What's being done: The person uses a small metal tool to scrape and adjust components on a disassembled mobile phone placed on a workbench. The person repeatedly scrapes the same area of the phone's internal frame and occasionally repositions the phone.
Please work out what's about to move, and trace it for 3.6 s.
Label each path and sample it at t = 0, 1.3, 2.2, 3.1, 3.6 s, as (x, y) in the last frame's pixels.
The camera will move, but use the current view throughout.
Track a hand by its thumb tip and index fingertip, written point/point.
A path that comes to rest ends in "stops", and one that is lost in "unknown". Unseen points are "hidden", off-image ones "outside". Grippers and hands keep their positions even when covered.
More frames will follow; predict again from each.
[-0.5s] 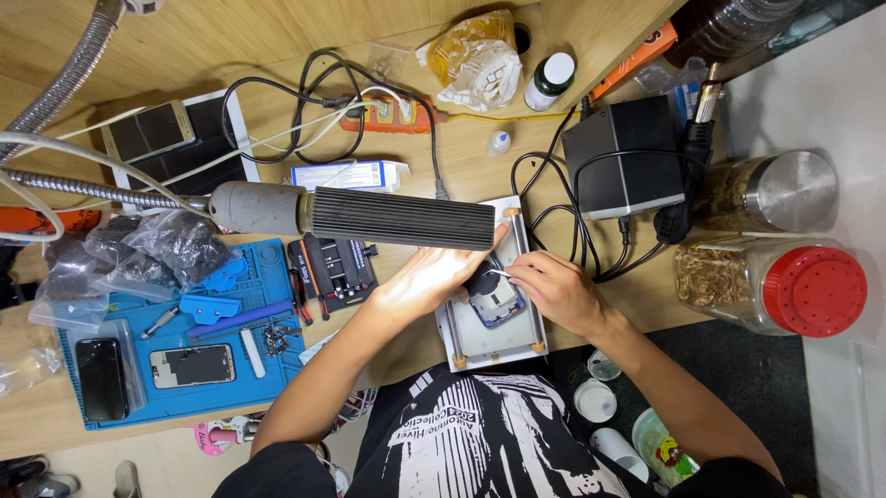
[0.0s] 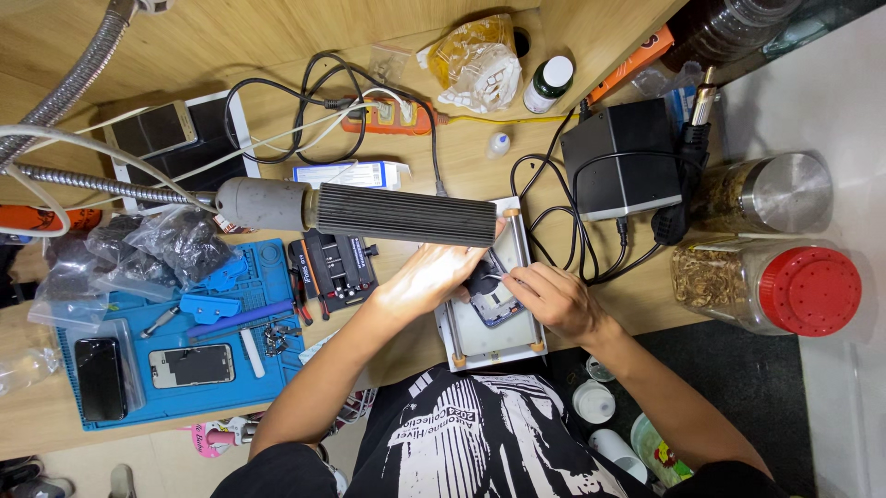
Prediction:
left hand: (457, 297)/(501, 219) (464, 303)/(484, 237) (466, 287)/(458, 273) (488, 325)/(493, 307) (482, 326)/(491, 304)

